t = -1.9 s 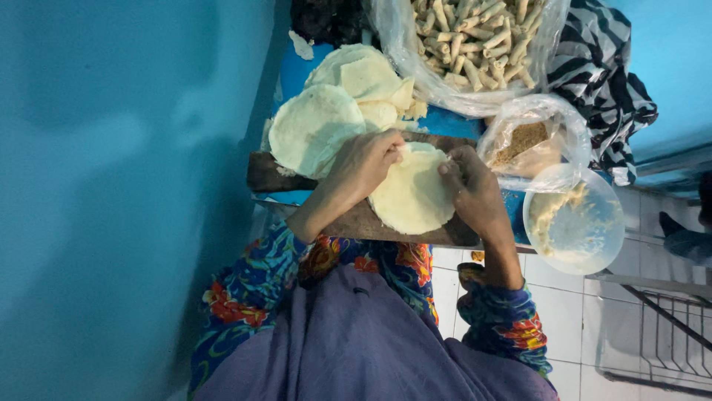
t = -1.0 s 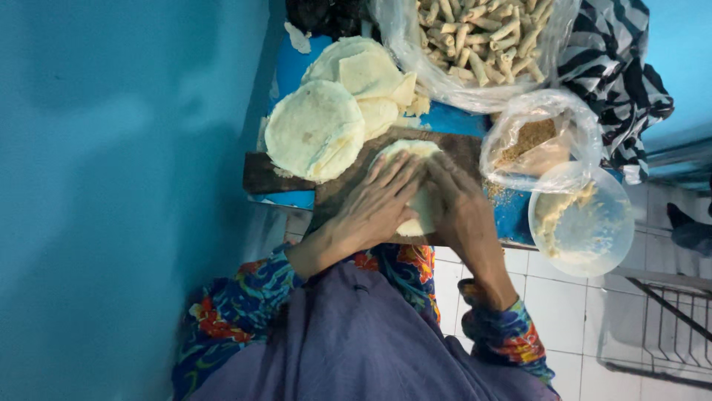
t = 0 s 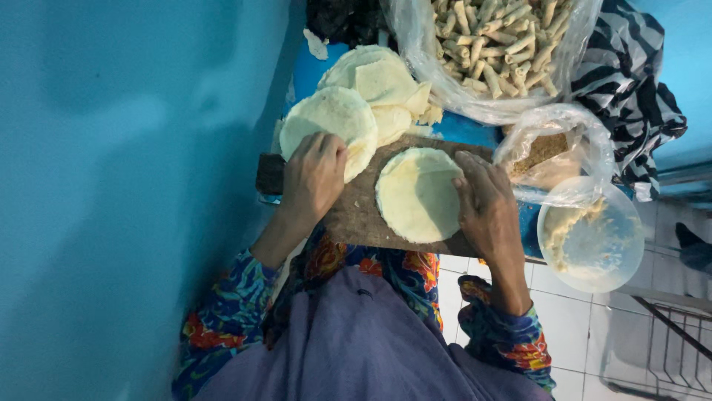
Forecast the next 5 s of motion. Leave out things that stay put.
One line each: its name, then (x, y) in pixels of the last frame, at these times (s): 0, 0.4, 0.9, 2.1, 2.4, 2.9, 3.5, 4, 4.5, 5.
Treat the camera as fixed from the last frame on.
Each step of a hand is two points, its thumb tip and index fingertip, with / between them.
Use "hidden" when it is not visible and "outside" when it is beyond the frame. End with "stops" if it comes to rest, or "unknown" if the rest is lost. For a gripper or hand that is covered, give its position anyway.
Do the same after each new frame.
stack of round pastry wrappers: (328, 129) (329, 129) (369, 125) (437, 149) (429, 142) (433, 148) (420, 160) (324, 133) (326, 143) (326, 143)
thin round yellowish pastry wrapper: hidden hidden hidden hidden hidden hidden (464, 152) (506, 158) (468, 154) (440, 211)
left hand: (348, 152)/(339, 151) (353, 152)/(341, 150) (386, 198)/(399, 177) (400, 172)/(418, 184) (395, 170)/(417, 173) (427, 187)/(435, 168) (408, 182)/(412, 166) (292, 130)/(283, 103) (442, 240)/(456, 186) (431, 183)/(442, 180)
right hand: (458, 180)/(460, 154) (429, 172)/(427, 143) (418, 137)/(394, 120) (457, 196)/(455, 165) (444, 200)/(451, 187) (452, 193)/(457, 187) (459, 158)/(459, 146) (534, 140)/(523, 124) (497, 156)/(475, 155) (470, 182)/(471, 170)

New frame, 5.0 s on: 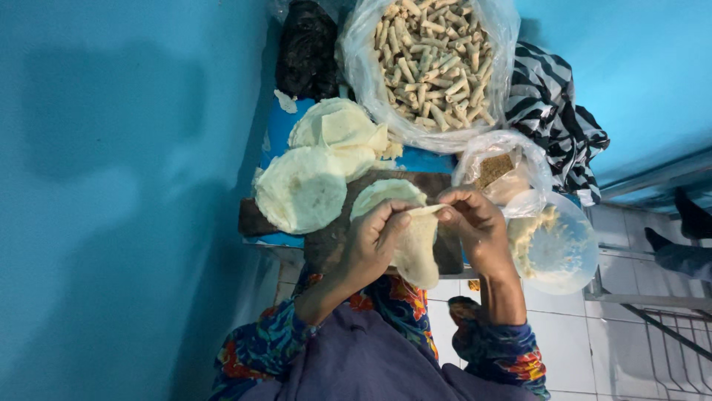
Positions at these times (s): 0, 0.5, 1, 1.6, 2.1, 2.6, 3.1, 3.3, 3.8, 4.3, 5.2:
thin round yellowish pastry wrapper: (418, 243) (436, 240) (450, 240) (420, 220) (415, 215) (414, 199) (424, 204) (422, 205) (422, 217) stops
left hand: (405, 217)/(415, 212) (417, 234)/(422, 234) (417, 247)/(430, 239) (365, 214)/(405, 203) (385, 219)/(411, 208) (406, 227)/(415, 185) (429, 236)/(424, 221) (422, 234)/(420, 226) (393, 216)/(396, 215) stops
right hand: (442, 212)/(441, 200) (447, 216)/(444, 217) (458, 200)/(453, 200) (443, 192)/(433, 191) (447, 215)/(456, 200) (415, 239)/(420, 230) (433, 227)/(429, 226) (430, 227)/(426, 224) (453, 215)/(448, 213) (442, 213)/(448, 209) (439, 213)/(440, 207)

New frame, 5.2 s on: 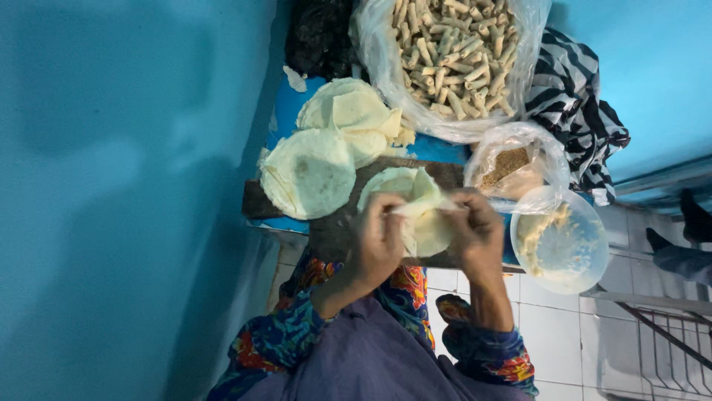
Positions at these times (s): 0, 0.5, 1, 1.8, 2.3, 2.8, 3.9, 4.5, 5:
thin round yellowish pastry wrapper: (426, 212) (430, 215) (437, 221) (435, 209) (410, 214) (406, 216) stops
thin round pale pastry wrapper: hidden hidden hidden (344, 232) (353, 222) (318, 239) (319, 239) (363, 230) (407, 220)
left hand: (399, 210)/(401, 205) (403, 194)/(399, 185) (401, 202)/(400, 190) (372, 195)/(383, 188) (377, 206)/(378, 193) (369, 236)/(383, 212) (376, 242)/(389, 223) (371, 225)/(371, 207) (408, 218)/(400, 177)
right hand: (448, 205)/(450, 199) (454, 210)/(456, 202) (450, 198)/(454, 195) (465, 183)/(457, 173) (435, 196)/(437, 193) (408, 185)/(403, 175) (391, 193)/(386, 179) (402, 199)/(403, 161) (421, 225)/(417, 217)

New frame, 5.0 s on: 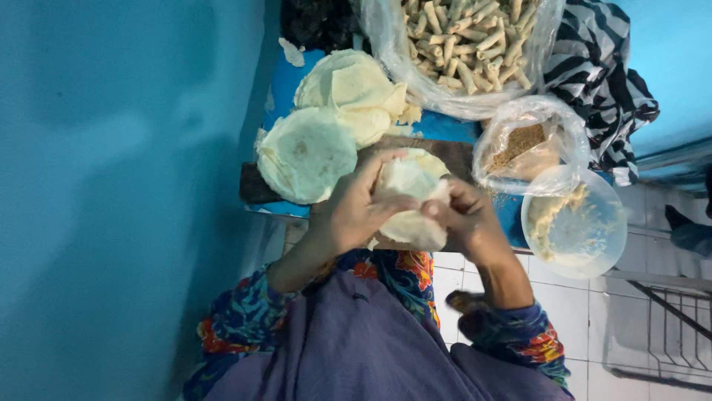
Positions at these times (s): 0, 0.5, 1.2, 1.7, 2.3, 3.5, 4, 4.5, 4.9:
stack of round pastry wrappers: (306, 154) (306, 154) (306, 154) (306, 154) (310, 157) (365, 148) (371, 162) (277, 165) (287, 167)
thin round pale pastry wrapper: (412, 206) (428, 180) (408, 190) (408, 190) (403, 212) (403, 212) (403, 212) (403, 212) hidden
thin round pastry wrapper: hidden hidden hidden hidden hidden (395, 167) (423, 160) (491, 176) (415, 195)
left hand: (413, 201)/(406, 158) (397, 163)/(394, 157) (375, 220)/(381, 214) (381, 220)/(381, 215) (295, 168)/(258, 152) (362, 171)/(352, 155) (341, 170)/(335, 154) (242, 178)/(243, 150) (250, 176)/(252, 154)
right hand: (427, 207)/(424, 198) (460, 172)/(458, 169) (451, 222)/(446, 210) (445, 233)/(442, 214) (467, 231)/(451, 214) (403, 154)/(405, 150) (440, 129)/(435, 135) (504, 139)/(494, 128) (448, 164)/(440, 166)

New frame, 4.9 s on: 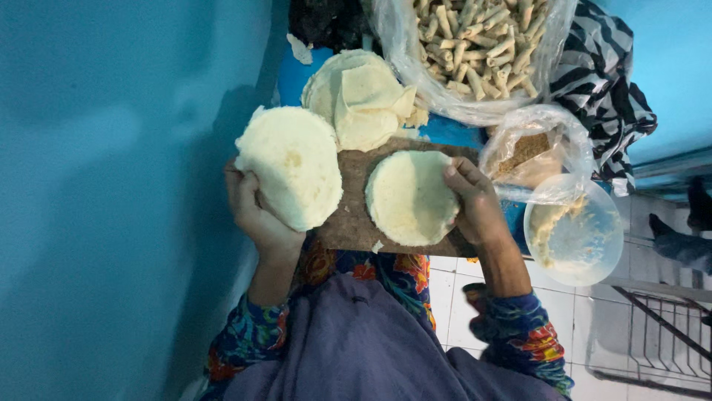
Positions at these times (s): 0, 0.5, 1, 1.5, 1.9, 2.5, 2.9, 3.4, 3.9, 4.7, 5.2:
stack of round pastry wrappers: (289, 166) (291, 170) (300, 170) (319, 162) (317, 162) (317, 162) (317, 162) (317, 162) (319, 163) (375, 163) (435, 169)
thin round pastry wrapper: (414, 197) (413, 198) (413, 199) (412, 200) (414, 200) (413, 200) (414, 200) (420, 218) stops
left hand: (251, 173)/(253, 151) (256, 177)/(258, 156) (260, 176)/(263, 155) (299, 162)/(275, 135) (381, 223)/(383, 221) (386, 228)/(383, 221) (409, 240)/(410, 237) (418, 259)/(423, 227) (304, 168)/(280, 136) (362, 156)/(351, 133) (405, 184)/(404, 163)
right hand: (449, 168)/(440, 169) (457, 199)/(465, 178) (401, 231)/(405, 228) (440, 208)/(438, 197) (452, 179)/(456, 172) (455, 176)/(454, 169) (458, 188)/(464, 170) (444, 199)/(447, 173) (479, 195)/(481, 168) (410, 165)/(445, 112) (454, 150)/(457, 124)

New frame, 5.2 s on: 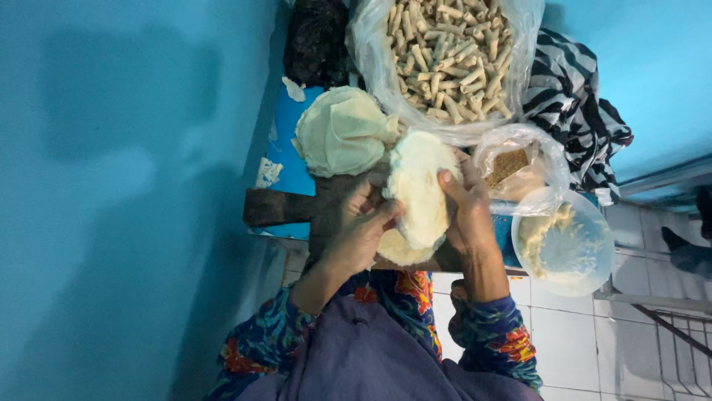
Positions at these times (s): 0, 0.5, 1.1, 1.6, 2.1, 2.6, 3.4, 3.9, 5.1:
stack of round pastry wrappers: (423, 188) (398, 178) (419, 177) (399, 185) (399, 193) (377, 193) (303, 185) (308, 186) (316, 189)
thin round pastry wrapper: hidden hidden hidden (422, 199) (434, 193) (462, 190) (411, 219) stops
left hand: (396, 205)/(395, 185) (402, 208)/(403, 202) (414, 214)/(403, 189) (391, 205)/(394, 186) (389, 204)/(381, 188) (349, 198)/(339, 179) (278, 195)/(264, 178) (283, 195)/(272, 177) (291, 198)/(277, 176)
right hand: (440, 171)/(443, 148) (421, 219)/(437, 207) (421, 216)/(419, 206) (434, 194)/(430, 191) (438, 183)/(431, 177) (491, 176)/(480, 173) (436, 198)/(426, 196) (444, 225)/(451, 198) (425, 259)/(420, 252)

